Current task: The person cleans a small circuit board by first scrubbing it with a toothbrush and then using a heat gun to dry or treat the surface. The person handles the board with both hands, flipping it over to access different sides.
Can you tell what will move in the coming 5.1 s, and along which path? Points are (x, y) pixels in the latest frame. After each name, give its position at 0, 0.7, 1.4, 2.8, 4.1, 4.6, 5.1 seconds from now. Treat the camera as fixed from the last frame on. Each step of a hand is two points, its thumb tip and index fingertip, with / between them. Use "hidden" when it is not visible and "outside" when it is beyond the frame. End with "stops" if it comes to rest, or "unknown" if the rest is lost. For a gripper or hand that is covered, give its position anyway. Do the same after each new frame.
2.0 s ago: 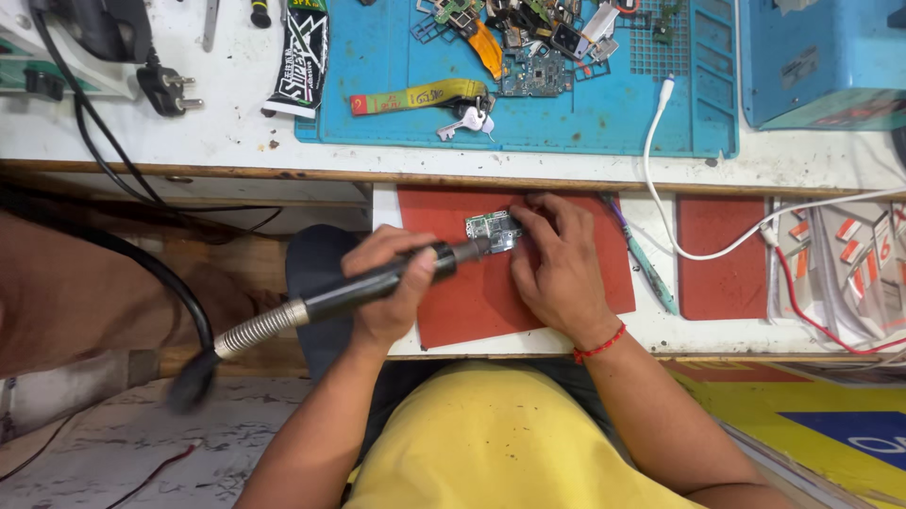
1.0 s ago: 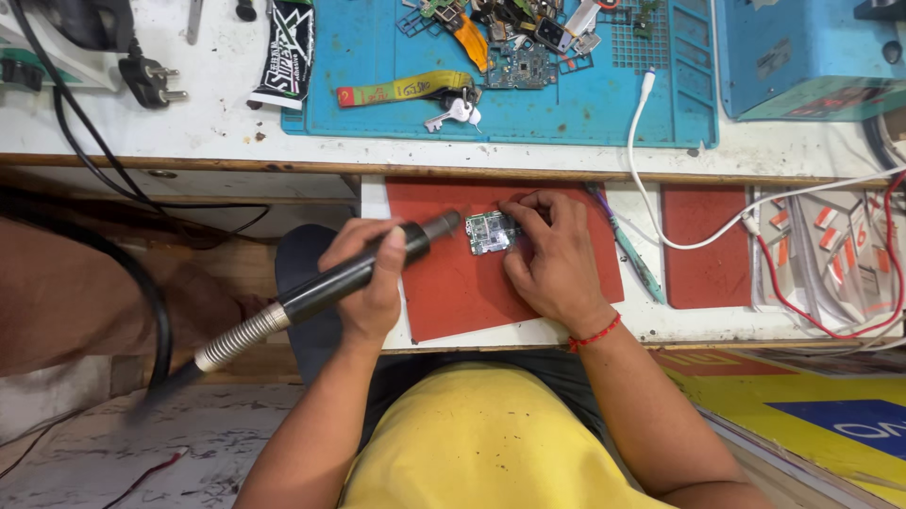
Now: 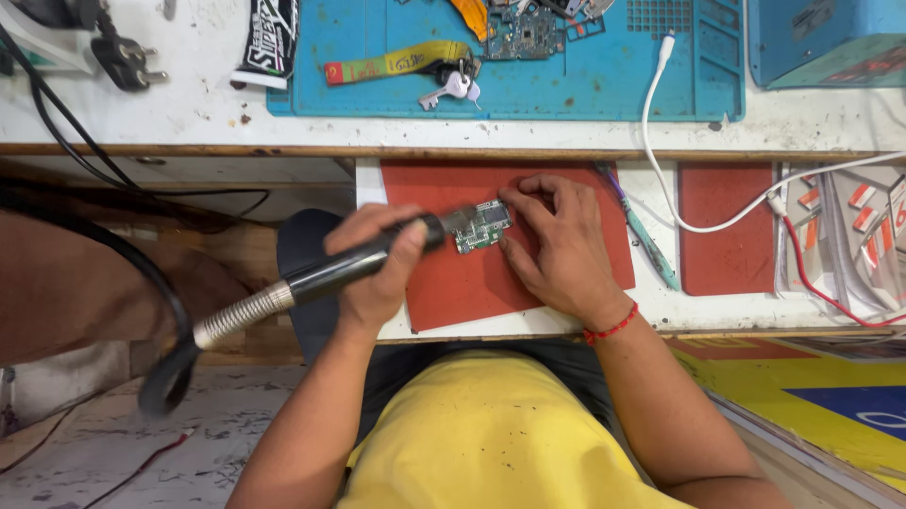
left hand: (421, 230)/(418, 212) (431, 238)/(428, 220) (434, 245)/(430, 224) (436, 247)/(433, 231) (431, 237)/(425, 220) (431, 243)/(425, 223) (423, 234)/(421, 218)

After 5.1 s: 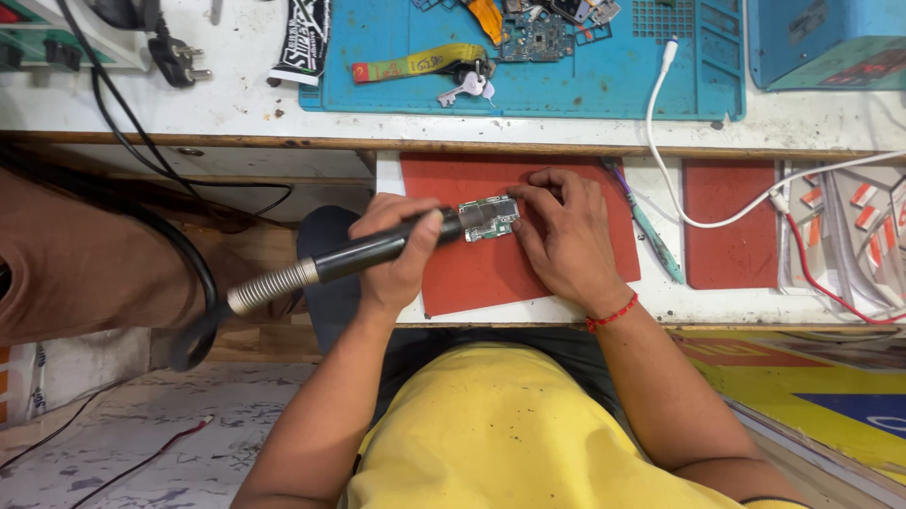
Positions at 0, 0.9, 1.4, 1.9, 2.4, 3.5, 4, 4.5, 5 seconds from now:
black heat gun handpiece: (362, 253) (360, 265) (411, 298) outside (126, 0) (155, 75) stops
small green circuit board: (488, 218) (507, 203) (516, 194) (516, 194) (516, 194) (517, 215) (517, 209) (523, 211) (521, 216)
teal and purple toothbrush: (646, 225) (646, 225) (646, 225) (646, 225) (646, 225) (516, 219) (531, 188) (516, 224) (554, 193)
left hand: (438, 219)/(436, 206) (438, 228)/(433, 212) (377, 309)/(400, 281) (31, 54)/(77, 17) (126, 87)/(195, 72) (512, 248)/(485, 213) (516, 248)/(487, 213) (517, 248)/(482, 194) (519, 249)/(493, 212)
right hand: (518, 226)/(515, 191) (526, 222)/(533, 176) (495, 255)/(469, 212) (584, 266)/(630, 225) (587, 270)/(622, 236) (570, 255)/(537, 202) (570, 260)/(535, 211) (565, 255)/(536, 207) (572, 242)/(550, 198)

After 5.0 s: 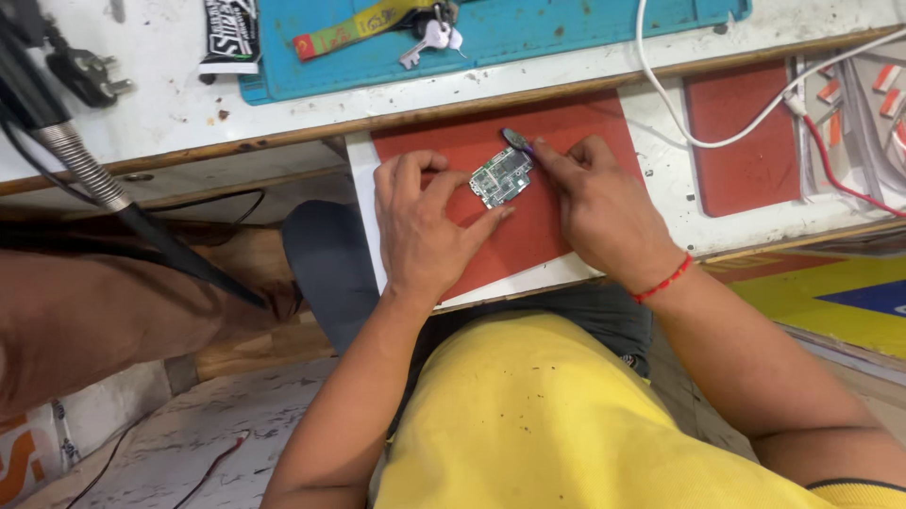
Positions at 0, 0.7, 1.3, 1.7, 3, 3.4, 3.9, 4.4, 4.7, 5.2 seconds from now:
small green circuit board: (501, 177) (502, 168) (501, 165) (499, 166) (477, 155) (489, 161) stops
teal and purple toothbrush: (527, 147) (516, 164) (483, 179) (504, 183) (524, 190) (538, 138) (491, 142) (451, 123) (461, 94) (482, 74)
left hand: (504, 213)/(468, 179) (506, 209)/(471, 177) (495, 207)/(456, 158) (497, 207)/(461, 168) (474, 199)/(440, 162) (484, 199)/(452, 164) (494, 193)/(465, 146) (484, 233)/(482, 187) (483, 236)/(480, 188) (491, 234)/(485, 189)
right hand: (560, 195)/(528, 151) (554, 203)/(518, 163) (538, 209)/(495, 170) (565, 192)/(516, 150) (549, 197)/(498, 162) (558, 202)/(506, 155) (544, 217)/(505, 166) (534, 207)/(506, 154) (534, 196)/(511, 140) (551, 201)/(512, 152)

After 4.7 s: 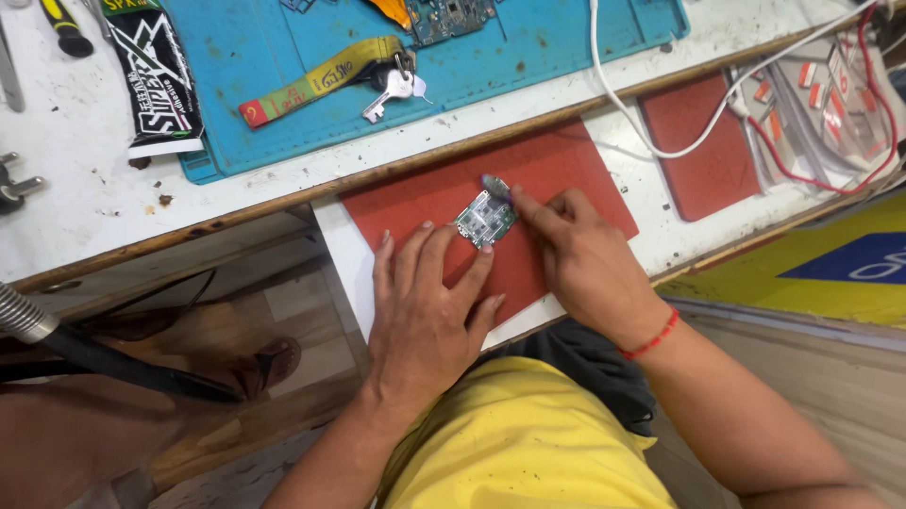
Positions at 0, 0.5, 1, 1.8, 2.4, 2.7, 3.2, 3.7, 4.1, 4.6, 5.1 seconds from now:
small green circuit board: (486, 218) (491, 215) (503, 226) (494, 223) (489, 228) (493, 223) (491, 224) (493, 221) stops
teal and purple toothbrush: (508, 197) (507, 191) (506, 205) (498, 235) (482, 243) (499, 246) (501, 237) (512, 190) (504, 198) (494, 236) (502, 222)
left hand: (499, 305)/(487, 255) (508, 301)/(492, 255) (506, 265)/(478, 220) (497, 264)/(471, 206) (489, 268)/(458, 199) (491, 266)/(459, 194) (489, 258)/(462, 220) (497, 262)/(463, 220) (494, 262)/(463, 220) (491, 257)/(463, 220) (487, 255)/(462, 222)
right hand: (541, 253)/(509, 200) (559, 255)/(512, 211) (563, 260)/(517, 211) (563, 251)/(511, 217) (557, 269)/(493, 234) (563, 271)/(498, 235) (569, 269)/(513, 226) (567, 245)/(512, 204) (567, 245)/(509, 207) (568, 257)/(507, 215) (566, 251)/(515, 205)

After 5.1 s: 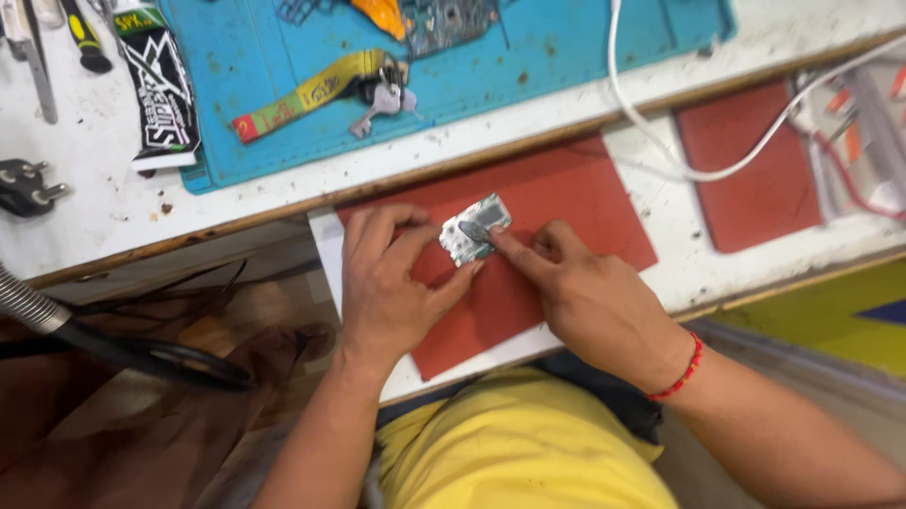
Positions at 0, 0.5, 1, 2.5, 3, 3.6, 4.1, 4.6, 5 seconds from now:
small green circuit board: (474, 230) (472, 239) (476, 234) (475, 246) (473, 242) (475, 240) (473, 250) (465, 245) (474, 246)
teal and purple toothbrush: (487, 236) (488, 211) (471, 251) (505, 222) (490, 233) (492, 231) (495, 222) (497, 211) (506, 234)
left hand: (468, 269)/(441, 234) (471, 276)/(443, 234) (471, 276)/(444, 236) (475, 283)/(439, 246) (472, 276)/(439, 240) (473, 283)/(437, 241) stops
right hand: (553, 272)/(502, 220) (554, 264)/(488, 225) (550, 277)/(487, 238) (566, 277)/(505, 226) (543, 276)/(490, 233) (550, 270)/(498, 222) (550, 276)/(498, 227) (549, 262)/(498, 220) (557, 259)/(510, 216)

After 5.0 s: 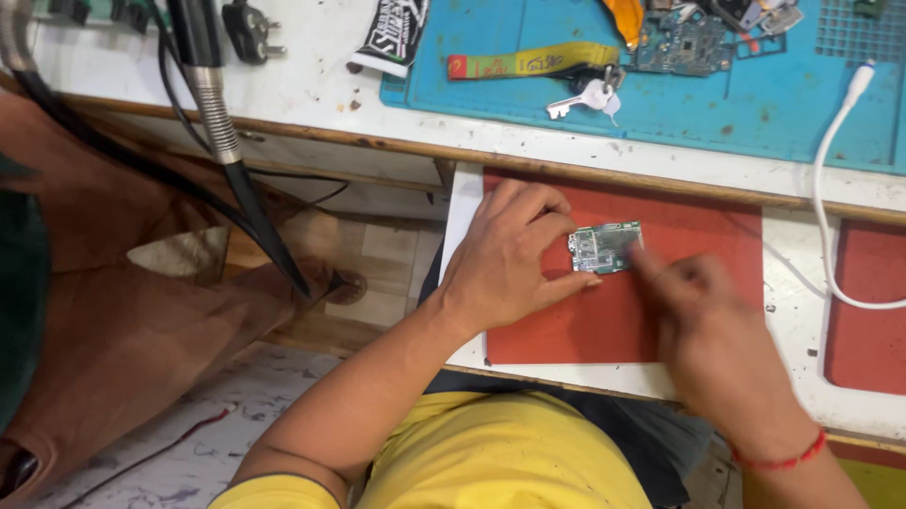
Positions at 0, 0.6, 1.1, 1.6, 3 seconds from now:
teal and purple toothbrush: (628, 252) (597, 252) (601, 260) (639, 244) (590, 273)
right hand: (670, 297)/(643, 237) (649, 310)/(617, 247) (673, 315)/(633, 249) (671, 324)/(645, 252) (655, 315)/(618, 262)

